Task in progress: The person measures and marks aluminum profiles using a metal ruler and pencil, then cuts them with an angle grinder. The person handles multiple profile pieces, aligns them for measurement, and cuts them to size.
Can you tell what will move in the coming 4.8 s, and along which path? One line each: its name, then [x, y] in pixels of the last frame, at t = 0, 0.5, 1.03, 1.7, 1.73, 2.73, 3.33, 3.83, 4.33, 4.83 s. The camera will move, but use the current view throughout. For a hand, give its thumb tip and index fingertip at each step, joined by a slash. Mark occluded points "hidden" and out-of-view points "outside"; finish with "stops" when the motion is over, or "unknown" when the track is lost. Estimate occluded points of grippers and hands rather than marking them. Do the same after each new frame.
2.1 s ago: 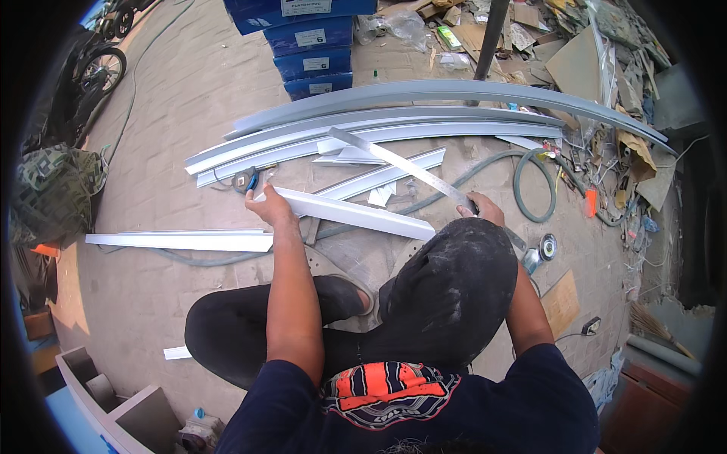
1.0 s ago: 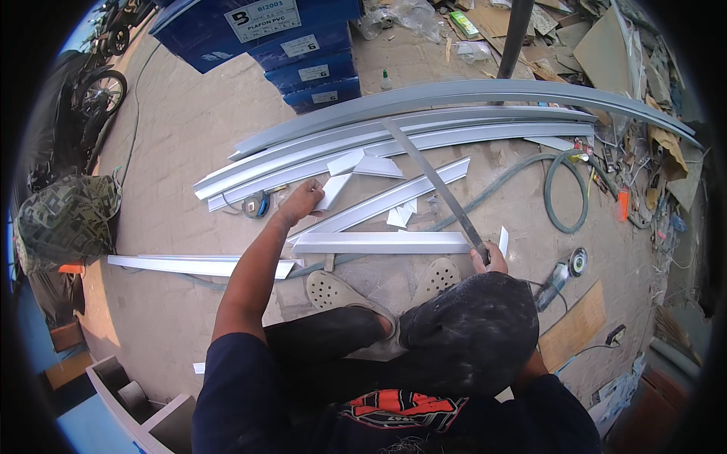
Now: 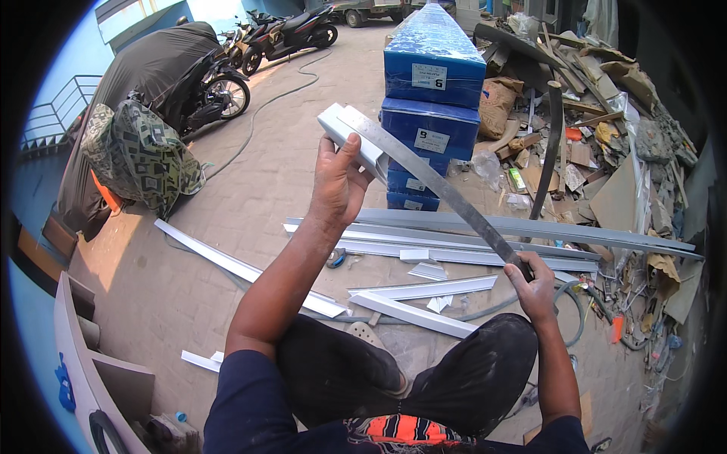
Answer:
long metal ruler: [454, 199] [441, 212] [425, 217] [426, 229] [426, 226] [465, 210] [472, 206] [470, 221] [475, 228] [462, 236]
short mitered white profile piece: [353, 141] [314, 149] [305, 155] [347, 200] [349, 199] [422, 214] [430, 217] [392, 203] [375, 200] [364, 191]
left hand: [352, 136]/[352, 124] [306, 141]/[290, 125] [289, 150]/[273, 134] [336, 173]/[320, 154] [341, 173]/[324, 154] [382, 199]/[388, 204] [405, 207]/[404, 198] [359, 189]/[379, 186] [321, 181]/[360, 180] [315, 183]/[351, 176]
right hand: [507, 269]/[516, 260] [488, 266]/[500, 252] [482, 273]/[492, 257] [436, 250]/[436, 215] [430, 242]/[432, 209] [444, 207]/[445, 215] [450, 206]/[448, 217] [455, 214]/[462, 215] [452, 219]/[460, 209] [439, 235]/[446, 219]

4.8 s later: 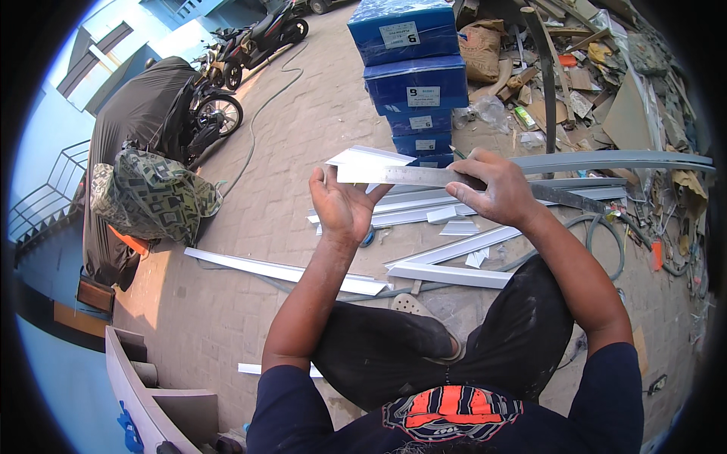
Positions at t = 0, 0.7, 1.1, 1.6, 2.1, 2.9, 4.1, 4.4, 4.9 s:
long metal ruler: [477, 183] [469, 189] [468, 192] [467, 192] [466, 192] [499, 188] [508, 277] [498, 281] [486, 250]
dark pencil: [459, 159] [450, 159] [449, 161] [449, 161] [449, 163] hidden hidden hidden [488, 229]
medium-length white profile: [451, 275] [451, 275] [451, 275] [451, 275] [451, 275] [451, 275] [453, 273] [447, 276] [464, 226]
short mitered white profile piece: [366, 162] [372, 157] [370, 155] [370, 156] [369, 157] [366, 176] [418, 237] [418, 237] hidden
left hand: [319, 168]/[353, 152] [320, 164]/[356, 139] [316, 164]/[352, 139] [315, 164]/[353, 139] [317, 164]/[354, 138] [328, 171]/[355, 164] [421, 275]/[407, 286] [412, 268]/[402, 280] [405, 208]/[411, 206]
right hand: [454, 187]/[457, 170] [446, 199]/[448, 176] [444, 201]/[447, 179] [443, 202]/[446, 179] [444, 203]/[447, 179] [483, 195]/[485, 183] [505, 276]/[509, 271] [494, 284]/[497, 276] [479, 248]/[481, 229]

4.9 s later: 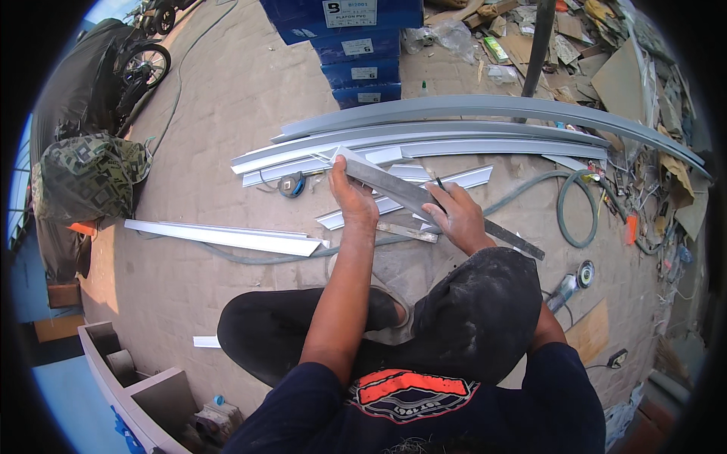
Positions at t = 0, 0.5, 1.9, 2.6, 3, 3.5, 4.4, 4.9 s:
long metal ruler: [437, 211] [470, 201] [523, 265] [520, 266] [519, 270] [535, 275] [586, 398] [471, 320]
dark pencil: [441, 185] [475, 175] [483, 240] [454, 245] [449, 248] [538, 282] [557, 342] [563, 327]
medium-length white profile: [407, 195] [442, 192] [587, 344] [582, 335] [579, 335] [539, 315] [456, 266] [463, 255]
left hand: [332, 159]/[342, 152] [338, 156]/[357, 140] [217, 172]/[224, 153] [227, 166]/[241, 145] [229, 173]/[239, 151] [243, 176]/[255, 162] [260, 218]/[257, 159] [276, 198]/[267, 171]
right hand: [428, 207]/[432, 185] [456, 209]/[462, 174] [441, 307]/[471, 277] [454, 294]/[444, 264] [446, 301]/[440, 276] [511, 321]/[526, 299] [531, 347]/[541, 349] [538, 338]/[552, 326]

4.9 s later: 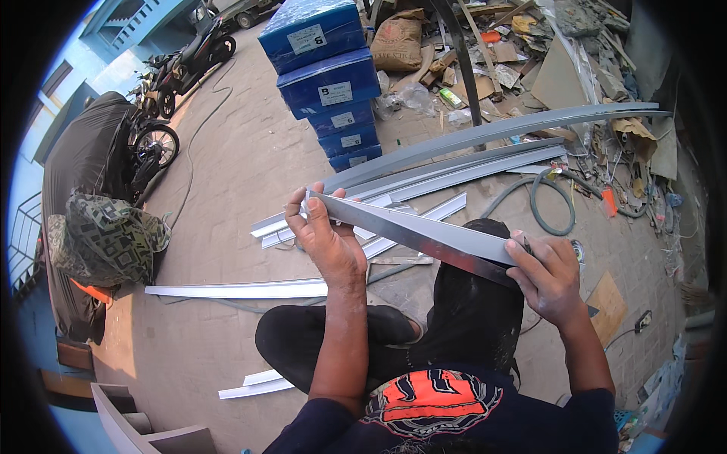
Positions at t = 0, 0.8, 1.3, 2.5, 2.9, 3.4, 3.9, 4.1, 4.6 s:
long metal ruler: [449, 254] [456, 259] [456, 232] [477, 237] [472, 235] [450, 228] [461, 232] stops
dark pencil: [527, 246] [515, 258] [526, 223] [527, 221] [528, 214] [437, 197] [402, 193] [395, 196] [393, 200]
medium-length white profile: [437, 229] [449, 222] [438, 216] [458, 219] [452, 218] [435, 212] [443, 216] stops
left hand: [309, 201]/[300, 192] [320, 205]/[315, 198] [319, 210]/[318, 202] [314, 213]/[312, 204] [317, 215]/[316, 206] stops
right hand: [516, 269]/[512, 243] [499, 293]/[492, 263] [514, 257]/[504, 227] [512, 256]/[513, 231] [513, 250]/[513, 221] [431, 204]/[422, 186] [393, 203]/[391, 192] [386, 206]/[386, 194] [386, 209]/[385, 196]

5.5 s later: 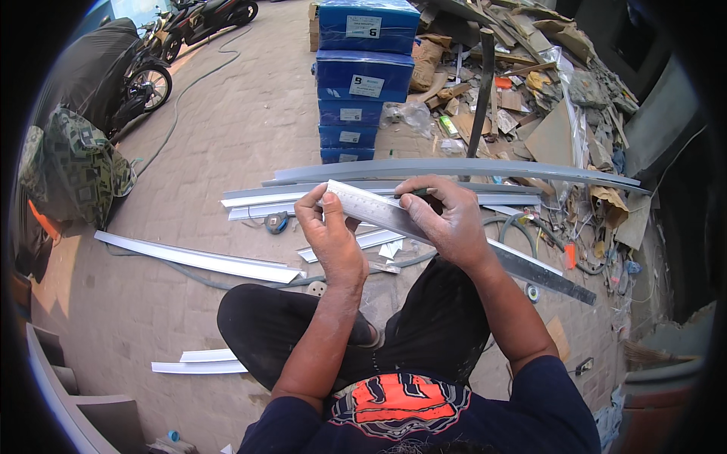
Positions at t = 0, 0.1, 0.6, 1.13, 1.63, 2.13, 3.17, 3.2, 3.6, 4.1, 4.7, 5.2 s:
long metal ruler: [463, 243] [453, 239] [461, 245] [473, 189] [467, 207] [416, 276] [425, 252] [426, 251] [430, 244] [427, 245] [422, 244] [423, 229]
dark pencil: [416, 193] [450, 182] [517, 243] [531, 226] hidden hidden hidden hidden hidden hidden hidden hidden
medium-length white profile: [445, 226] [442, 222] [445, 226] [420, 226] [376, 210] [367, 272] [377, 270] stops
short angled white profile piece: hidden hidden hidden hidden [358, 205] [358, 205] [358, 205] [358, 205] [361, 205] [354, 213] [357, 221] [356, 187]
left hand: [325, 194]/[324, 187] [322, 194]/[322, 187] [317, 195]/[317, 188] [295, 192]/[293, 186] [298, 207]/[295, 206] [312, 268]/[309, 264] [345, 224]/[337, 215] [350, 223]/[345, 212] [364, 214]/[367, 204] [372, 230]/[375, 218] [348, 229]/[348, 215] [362, 190]/[346, 180]
right hand: [413, 197]/[406, 188] [438, 188]/[427, 176] [494, 273]/[507, 246] [517, 236]/[525, 218] [480, 225]/[486, 214] [418, 284]/[418, 270] [439, 273]/[447, 264] [440, 271]/[448, 263] [443, 268]/[451, 260] [439, 267]/[447, 261] [436, 267]/[444, 260] [437, 254]/[444, 246]

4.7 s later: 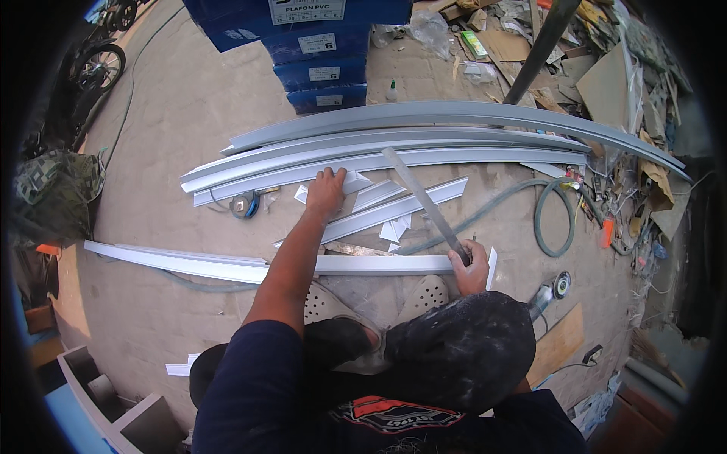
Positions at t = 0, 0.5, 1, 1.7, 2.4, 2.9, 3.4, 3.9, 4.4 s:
long metal ruler: [437, 218] [438, 208] [449, 235] [445, 261] [447, 263] [475, 249] [490, 240] [508, 210] [438, 220]
dark pencil: hidden hidden hidden [490, 260] [496, 263] [517, 264] [527, 261] [537, 242] [556, 199]
short angled white profile piece: [350, 182] [340, 148] [358, 181] [352, 191] [352, 189] [341, 187] [372, 218] [366, 194] [237, 212]
left hand: [340, 193]/[338, 175] [348, 154]/[327, 136] [311, 161]/[347, 148] [314, 178]/[327, 153] [307, 182]/[326, 149] [302, 176]/[326, 153] [338, 172]/[402, 171] [363, 141]/[399, 151] [195, 167]/[262, 170]
right hand: [453, 253]/[464, 242] [456, 248]/[467, 235] [462, 270]/[470, 253] [467, 287]/[469, 275] [473, 288]/[474, 276] [486, 283]/[498, 267] [494, 278]/[511, 264] [521, 261]/[535, 247] [515, 252]/[535, 227]

